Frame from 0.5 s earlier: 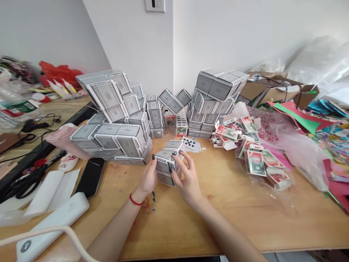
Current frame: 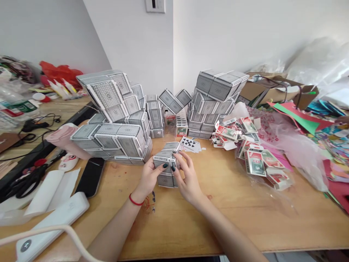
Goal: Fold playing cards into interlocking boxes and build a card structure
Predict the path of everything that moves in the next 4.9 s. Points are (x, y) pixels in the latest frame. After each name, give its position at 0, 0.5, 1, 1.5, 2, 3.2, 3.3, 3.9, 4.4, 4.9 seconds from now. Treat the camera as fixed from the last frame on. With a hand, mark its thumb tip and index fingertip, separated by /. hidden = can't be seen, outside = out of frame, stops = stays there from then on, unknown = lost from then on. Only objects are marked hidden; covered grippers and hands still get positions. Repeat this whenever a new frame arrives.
L-shaped box of folded playing cards: (167, 167) (167, 167) (167, 167) (168, 166) (167, 167) (174, 152) (174, 152) (176, 151) (174, 156) (175, 157)
left hand: (166, 165)/(165, 156) (165, 165)/(166, 157) (165, 165)/(166, 157) (160, 159)/(165, 154) (159, 159)/(165, 154) (166, 144)/(169, 144) (166, 144)/(169, 144) (170, 143)/(175, 142) (168, 143)/(173, 144) (168, 144)/(172, 147)
right hand: (176, 169)/(175, 155) (175, 169)/(174, 156) (176, 170)/(173, 156) (175, 170)/(173, 155) (176, 172)/(173, 157) (181, 158)/(177, 144) (181, 158)/(177, 144) (182, 158)/(179, 143) (183, 159)/(182, 144) (182, 159)/(180, 147)

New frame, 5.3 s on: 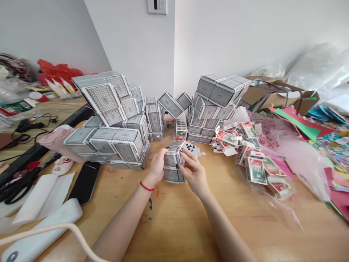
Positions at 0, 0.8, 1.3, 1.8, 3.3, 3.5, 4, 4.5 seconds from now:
L-shaped box of folded playing cards: (173, 163) (174, 162) (169, 166) (169, 166) (172, 164) (173, 165) (178, 156) (179, 161)
left hand: (167, 150)/(171, 153) (168, 150)/(174, 149) (163, 154)/(170, 152) (163, 153)/(170, 152) (174, 164)/(177, 156) (176, 166)/(179, 158) (169, 149)/(171, 146) (168, 150)/(172, 147)
right hand: (181, 166)/(180, 154) (182, 165)/(182, 154) (179, 168)/(178, 155) (179, 167)/(178, 157) (182, 165)/(186, 170) (183, 165)/(188, 170) (187, 163)/(187, 163) (185, 160)/(186, 159)

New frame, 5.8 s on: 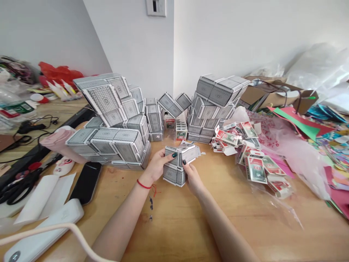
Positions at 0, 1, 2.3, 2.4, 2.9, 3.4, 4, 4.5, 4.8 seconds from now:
left hand: (175, 155)/(176, 153) (171, 157)/(176, 154) (176, 159)/(173, 148) (176, 159)/(173, 147) (171, 153)/(172, 146) (169, 149)/(177, 152) (171, 156)/(175, 156) (172, 152)/(170, 150) (174, 155)/(172, 149)
right hand: (182, 162)/(175, 160) (179, 165)/(173, 162) (193, 158)/(192, 150) (194, 158)/(193, 150) (189, 159)/(192, 154) (192, 157)/(192, 159) (189, 156)/(184, 158) (181, 165)/(175, 165) (180, 164)/(175, 164)

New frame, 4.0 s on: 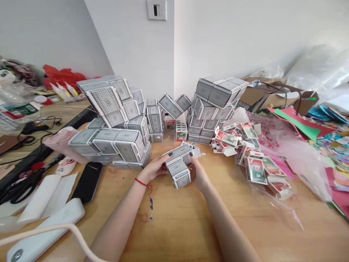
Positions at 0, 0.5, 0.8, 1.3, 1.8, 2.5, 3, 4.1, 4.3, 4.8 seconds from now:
L-shaped box of folded playing cards: (179, 164) (176, 161) (176, 161) (184, 155) (185, 153) (178, 153) (176, 151) (175, 161) (175, 164) (174, 165)
left hand: (172, 156)/(176, 157) (172, 153)/(171, 150) (174, 156)/(172, 150) (183, 161)/(185, 160) (179, 158)/(182, 155) (178, 156)/(168, 141) (171, 150)/(163, 141) (169, 152)/(168, 147) (174, 156)/(171, 150) (174, 158)/(172, 152)
right hand: (189, 157)/(184, 158) (181, 166)/(175, 165) (180, 165)/(175, 165) (185, 161)/(182, 158) (187, 160)/(183, 156) (180, 168)/(181, 156) (186, 166)/(180, 155) (185, 166)/(194, 149) (184, 169)/(191, 152) (186, 166)/(189, 154)

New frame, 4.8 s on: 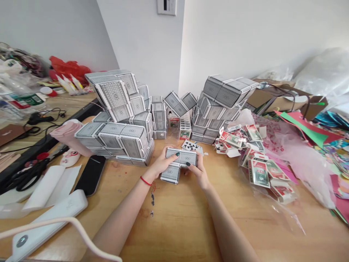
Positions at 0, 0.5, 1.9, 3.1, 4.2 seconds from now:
L-shaped box of folded playing cards: (177, 163) (178, 164) (177, 165) (183, 168) (182, 171)
left hand: (177, 156)/(175, 150) (179, 157)/(177, 152) (179, 183)/(182, 167) (176, 179)/(182, 170) (167, 164)/(173, 162)
right hand: (189, 164)/(192, 153) (193, 162)/(193, 156) (188, 163)/(186, 152) (200, 169)/(193, 158) (197, 163)/(197, 151)

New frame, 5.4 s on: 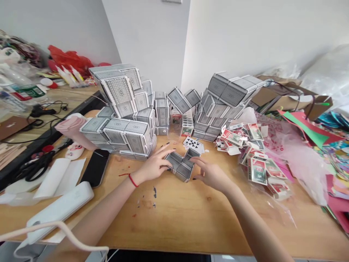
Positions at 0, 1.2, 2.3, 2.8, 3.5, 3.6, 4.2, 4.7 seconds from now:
L-shaped box of folded playing cards: (183, 166) (186, 160) (185, 163) (185, 163) (180, 163) (180, 163) (182, 174) (183, 175)
left hand: (169, 167)/(173, 170) (194, 173)/(189, 175) (189, 178)/(182, 178) (192, 184)/(185, 175) (191, 179)/(190, 179) (193, 178)/(190, 177) (177, 160)/(175, 162) (176, 162)/(181, 159)
right hand: (196, 176)/(189, 164) (200, 170)/(197, 173) (195, 176)/(189, 173) (206, 163)/(203, 156) (198, 161)/(198, 166) (197, 161)/(198, 164) (184, 169)/(187, 157) (185, 166)/(185, 150)

